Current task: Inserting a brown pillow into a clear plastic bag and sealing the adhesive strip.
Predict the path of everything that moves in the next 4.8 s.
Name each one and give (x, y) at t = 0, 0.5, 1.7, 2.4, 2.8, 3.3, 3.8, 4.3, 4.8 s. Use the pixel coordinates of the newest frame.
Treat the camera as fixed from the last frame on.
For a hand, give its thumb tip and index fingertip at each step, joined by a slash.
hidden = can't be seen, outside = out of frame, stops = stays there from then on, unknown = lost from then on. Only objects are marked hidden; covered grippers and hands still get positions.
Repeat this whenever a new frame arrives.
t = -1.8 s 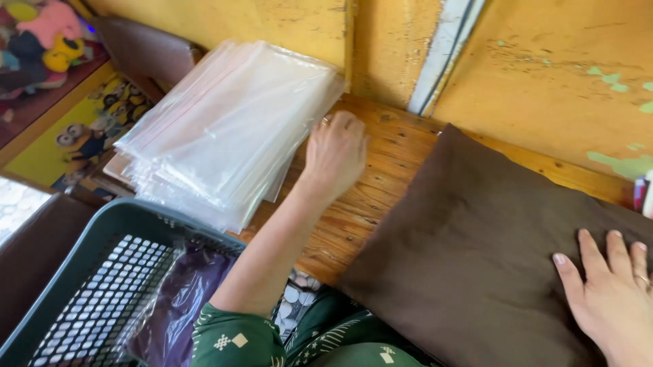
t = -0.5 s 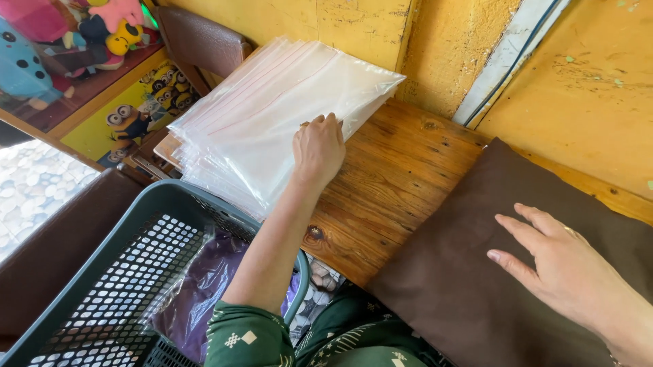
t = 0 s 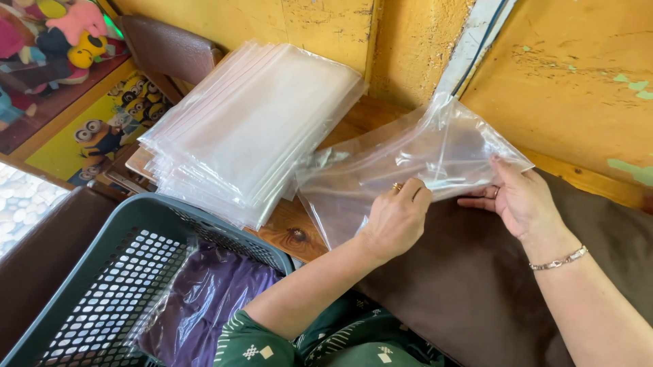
brown pillow: (500, 270) (500, 270) (500, 270) (500, 270) (500, 270) (500, 270) (535, 292) (555, 310) (613, 295)
clear plastic bag: (408, 168) (411, 195) (412, 209) (410, 147) (439, 167) (434, 172) (428, 169) (400, 157) (425, 161)
left hand: (406, 204)/(417, 207) (403, 175)/(389, 164) (389, 176)/(385, 179) (439, 177)/(434, 175) (493, 226)/(487, 212) (458, 194)/(444, 180) (470, 221)/(458, 182) (447, 208)/(444, 187) (452, 204)/(445, 169)
right hand: (485, 163)/(475, 164) (486, 190)/(485, 175) (490, 191)/(485, 182) (493, 185)/(481, 180) (505, 198)/(500, 189) (491, 198)/(488, 195) (536, 222)/(578, 176) (470, 315)/(503, 286) (617, 316)/outside

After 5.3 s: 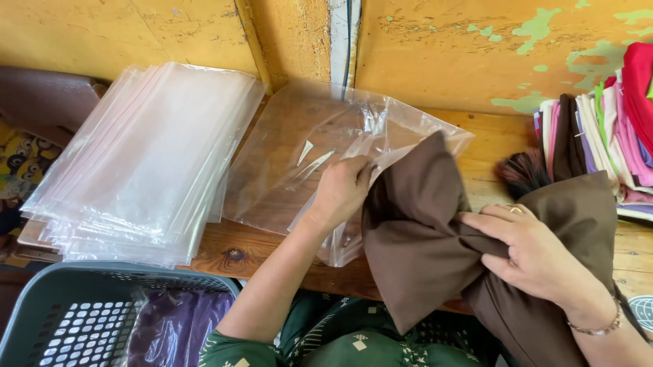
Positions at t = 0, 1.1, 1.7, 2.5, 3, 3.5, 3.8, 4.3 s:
brown pillow: (485, 240) (490, 210) (484, 201) (455, 213) (450, 219) (461, 226) (450, 215) (435, 190)
clear plastic bag: (326, 163) (357, 141) (358, 147) (337, 155) (345, 151) (344, 172) (345, 159) (342, 143)
left hand: (366, 169)/(371, 171) (411, 229)/(419, 203) (443, 244)/(431, 238) (413, 230)/(382, 176) (434, 231)/(440, 196) (462, 189)/(450, 137) (479, 197)/(468, 150) (484, 220)/(451, 176)
right hand: (489, 254)/(462, 219) (468, 198)/(475, 174) (458, 173)/(488, 141) (462, 241)/(488, 171) (468, 250)/(458, 212) (489, 259)/(466, 242) (482, 232)/(477, 216) (478, 194)/(469, 169)

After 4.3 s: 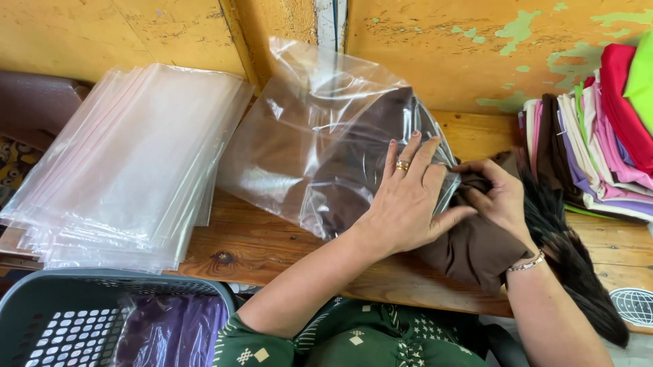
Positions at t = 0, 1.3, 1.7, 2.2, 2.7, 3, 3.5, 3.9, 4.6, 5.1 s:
brown pillow: (423, 189) (450, 180) (428, 169) (419, 190) (399, 186) (398, 188) (394, 194) (385, 193) (373, 175) (384, 182)
clear plastic bag: (332, 143) (400, 140) (367, 163) (353, 169) (348, 170) (341, 172) (333, 182) (333, 174) (356, 170) (371, 172)
left hand: (472, 218)/(439, 175) (373, 213)/(376, 190) (421, 275)/(414, 242) (421, 197)/(409, 147) (451, 224)/(436, 176) (455, 215)/(424, 173) (430, 172)/(416, 124) (407, 137)/(447, 116) (459, 190)/(480, 184) (423, 196)/(409, 149)
right hand: (466, 192)/(457, 167) (511, 175)/(513, 164) (459, 180)/(479, 155) (431, 253)/(440, 195) (410, 261)/(419, 208) (419, 254)/(439, 210) (436, 250)/(438, 216) (451, 250)/(444, 248) (431, 228)/(442, 213) (393, 285)/(415, 231)

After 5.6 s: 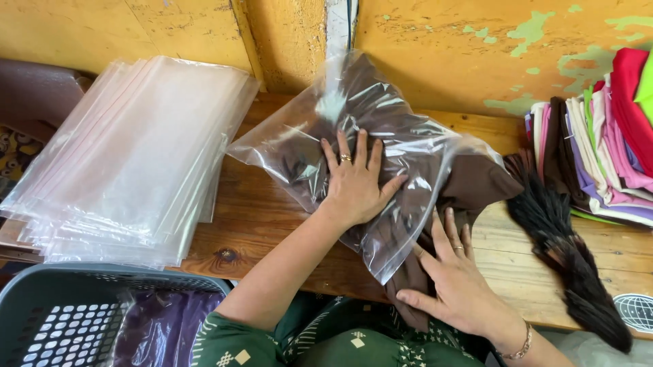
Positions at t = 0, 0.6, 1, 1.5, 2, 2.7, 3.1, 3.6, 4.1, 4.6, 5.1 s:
brown pillow: (393, 178) (382, 164) (380, 164) (368, 168) (374, 174) (374, 171) (376, 180) (373, 179) stops
clear plastic bag: (362, 163) (374, 164) (373, 164) (386, 174) (391, 181) (385, 174) (383, 186) (379, 185) stops
left hand: (408, 184)/(382, 146) (444, 261)/(427, 211) (430, 213)/(422, 217) (473, 245)/(459, 242) (457, 216)/(434, 168) (432, 205)/(409, 161) (449, 219)/(427, 166) (437, 208)/(421, 161) (426, 199)/(416, 166) (425, 189)/(399, 155) (406, 164)/(389, 133)
right hand: (401, 290)/(403, 235) (433, 228)/(428, 202) (436, 275)/(427, 243) (421, 257)/(419, 219) (460, 258)/(454, 234) (427, 229)/(434, 192) (439, 231)/(439, 218) (415, 222)/(416, 193) (425, 197)/(423, 177) (420, 189)/(425, 167) (416, 230)/(407, 195)

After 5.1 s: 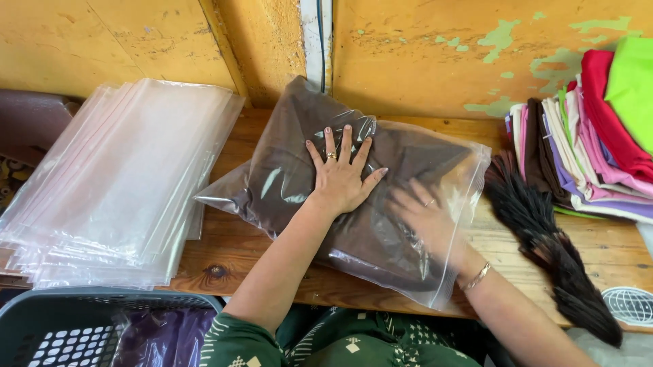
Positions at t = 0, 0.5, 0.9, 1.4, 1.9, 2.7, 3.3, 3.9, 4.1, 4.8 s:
brown pillow: (352, 189) (352, 190) (349, 190) (358, 192) (363, 197) (353, 198) (351, 200) (345, 199) (344, 194) (342, 194)
left hand: (383, 169)/(367, 139) (381, 173)/(361, 153) (383, 181)/(370, 136) (381, 162)/(356, 131) (410, 187)/(396, 142) (435, 198)/(433, 147) (428, 193)/(422, 155) (424, 189)/(419, 156) (421, 186)/(417, 154) (416, 178)/(414, 149)
right hand: (402, 233)/(391, 199) (411, 212)/(410, 184) (417, 204)/(443, 172) (429, 195)/(436, 189) (421, 184)/(445, 166) (400, 216)/(412, 202) (429, 279)/(412, 246) (431, 239)/(406, 233) (414, 236)/(391, 226) (408, 254)/(391, 259)

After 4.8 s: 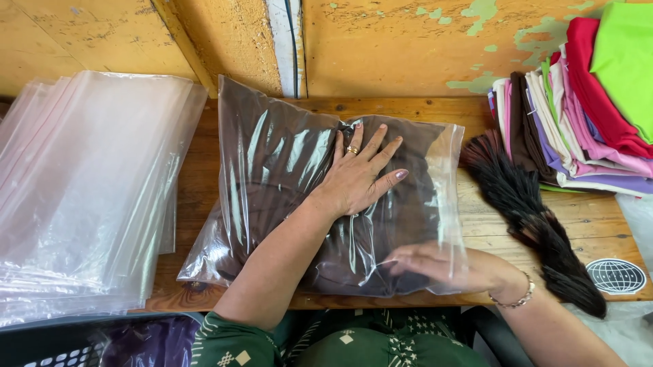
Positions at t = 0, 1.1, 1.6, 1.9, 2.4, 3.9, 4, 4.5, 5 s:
left hand: (404, 174)/(399, 142) (416, 198)/(403, 136) (421, 208)/(421, 153) (420, 211)/(419, 154) (415, 201)/(405, 151) (414, 190)/(401, 148) stops
right hand: (401, 256)/(383, 261) (472, 198)/(446, 193) (412, 157)/(400, 137) (452, 137)/(442, 132) (439, 184)/(443, 203) (435, 287)/(429, 289) (430, 285)/(428, 292) (409, 288)/(417, 280) (440, 291)/(430, 291)

